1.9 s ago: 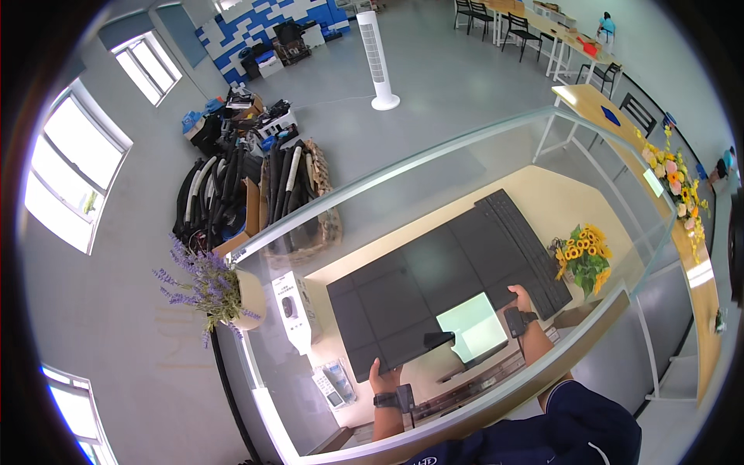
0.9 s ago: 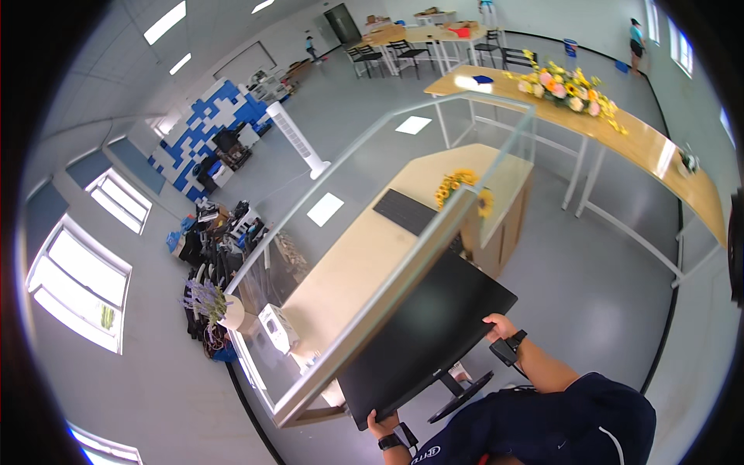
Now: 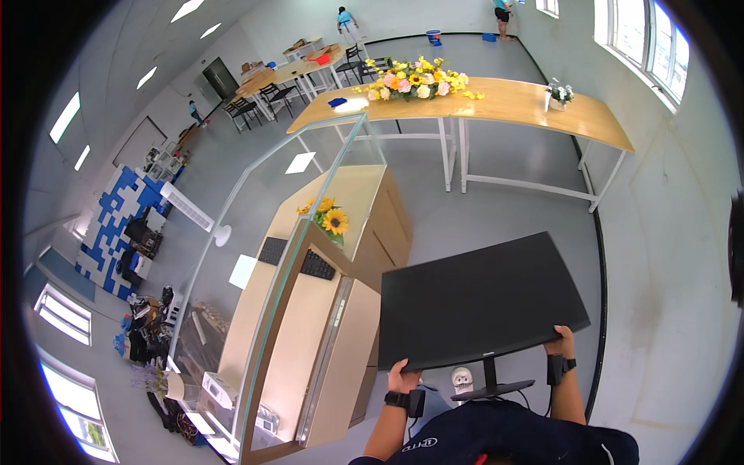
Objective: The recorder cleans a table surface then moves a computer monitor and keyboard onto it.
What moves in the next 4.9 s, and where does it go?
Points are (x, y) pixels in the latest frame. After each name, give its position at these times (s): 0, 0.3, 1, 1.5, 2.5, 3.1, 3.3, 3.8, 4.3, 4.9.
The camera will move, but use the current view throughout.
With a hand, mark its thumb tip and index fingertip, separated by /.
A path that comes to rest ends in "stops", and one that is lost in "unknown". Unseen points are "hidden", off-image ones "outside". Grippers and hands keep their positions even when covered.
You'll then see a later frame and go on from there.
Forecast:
black computer monitor: (482, 302) (524, 255) (258, 158) (137, 211) (160, 257) stops
left hand: (405, 359)/(411, 350) (429, 316)/(437, 298) (172, 291)/(174, 267) (117, 327)/(120, 314) (159, 341)/(160, 333) (164, 343)/(167, 335) (166, 344)/(170, 336) stops
right hand: (557, 325)/(551, 316) (605, 327)/(605, 305) (433, 155)/(413, 129) (216, 160)/(203, 146) (215, 221)/(208, 217) (215, 222)/(207, 219) (215, 222)/(207, 219) (214, 222)/(208, 220) (214, 221)/(207, 223) (216, 214)/(206, 220)

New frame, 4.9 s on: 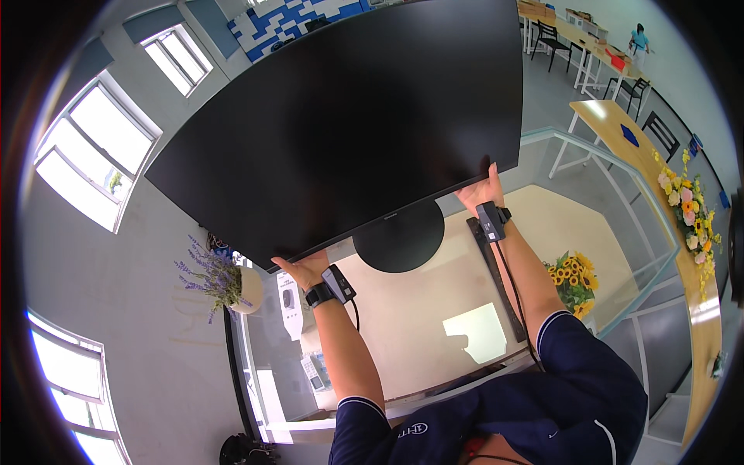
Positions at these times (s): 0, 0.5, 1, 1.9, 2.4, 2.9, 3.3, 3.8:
black wired keyboard: (495, 279) (495, 279) (495, 279) (495, 279) (495, 279) (505, 268) (507, 266) (498, 272)
left hand: (270, 258)/(280, 226) (267, 263)/(277, 229) (265, 267)/(275, 242) (409, 436)/(402, 400) (483, 391)/(483, 387) (492, 305)/(494, 316) (496, 289)/(496, 301) (485, 294)/(487, 301)
right hand: (496, 159)/(470, 144) (494, 160)/(462, 150) (573, 286)/(569, 261) (562, 345)/(563, 332) (617, 281)/(618, 288) stops

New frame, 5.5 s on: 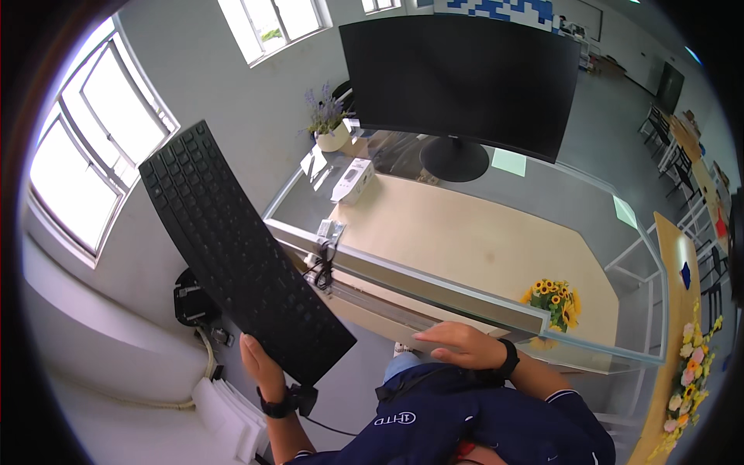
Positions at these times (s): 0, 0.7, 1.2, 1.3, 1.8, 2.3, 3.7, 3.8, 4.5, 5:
black wired keyboard: (238, 256) (390, 165) (418, 181) (423, 169) (431, 183) (433, 190) (434, 206) (434, 206) (440, 209) (439, 212)
left hand: (252, 332)/(264, 326) (377, 231)/(394, 222) (376, 209)/(392, 209) (380, 193)/(396, 195) (400, 203)/(414, 208) (404, 212)/(413, 214) (341, 189)/(339, 183) (344, 189)/(342, 184) (346, 194)/(348, 191) (346, 198)/(347, 194)
right hand: (436, 353)/(422, 333) (501, 245)/(469, 227) (525, 193)/(494, 193) (528, 176)/(497, 178) (524, 190)/(500, 195) (524, 202)/(520, 202) (516, 210)/(520, 207) (515, 210)/(520, 206) (521, 211)/(527, 207) (521, 211)/(529, 207)

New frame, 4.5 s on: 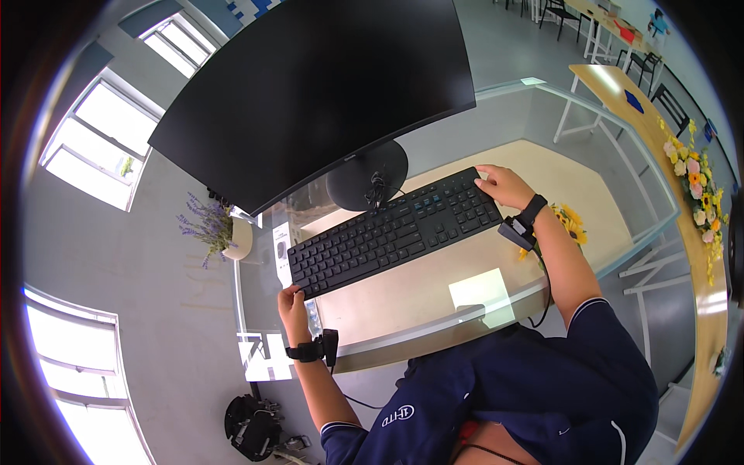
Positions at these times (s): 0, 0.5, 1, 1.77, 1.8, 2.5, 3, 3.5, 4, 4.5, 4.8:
left hand: (298, 290)/(297, 285) (300, 292)/(298, 287) (286, 296)/(284, 290) (304, 271)/(298, 251) (313, 264)/(309, 243) (381, 193)/(385, 188) (375, 204)/(378, 200) (371, 193)/(372, 179) (361, 217)/(365, 195) (390, 403)/(395, 395) (430, 369)/(432, 364)
right hand: (477, 179)/(477, 167) (477, 180)/(478, 165) (478, 176)/(478, 166) (481, 170)/(480, 163) (483, 168)/(482, 161) (483, 164)/(481, 159) (484, 165)/(481, 161) (484, 165)/(481, 161) (483, 165)/(480, 162) (492, 157)/(486, 155) (545, 193)/(538, 186)

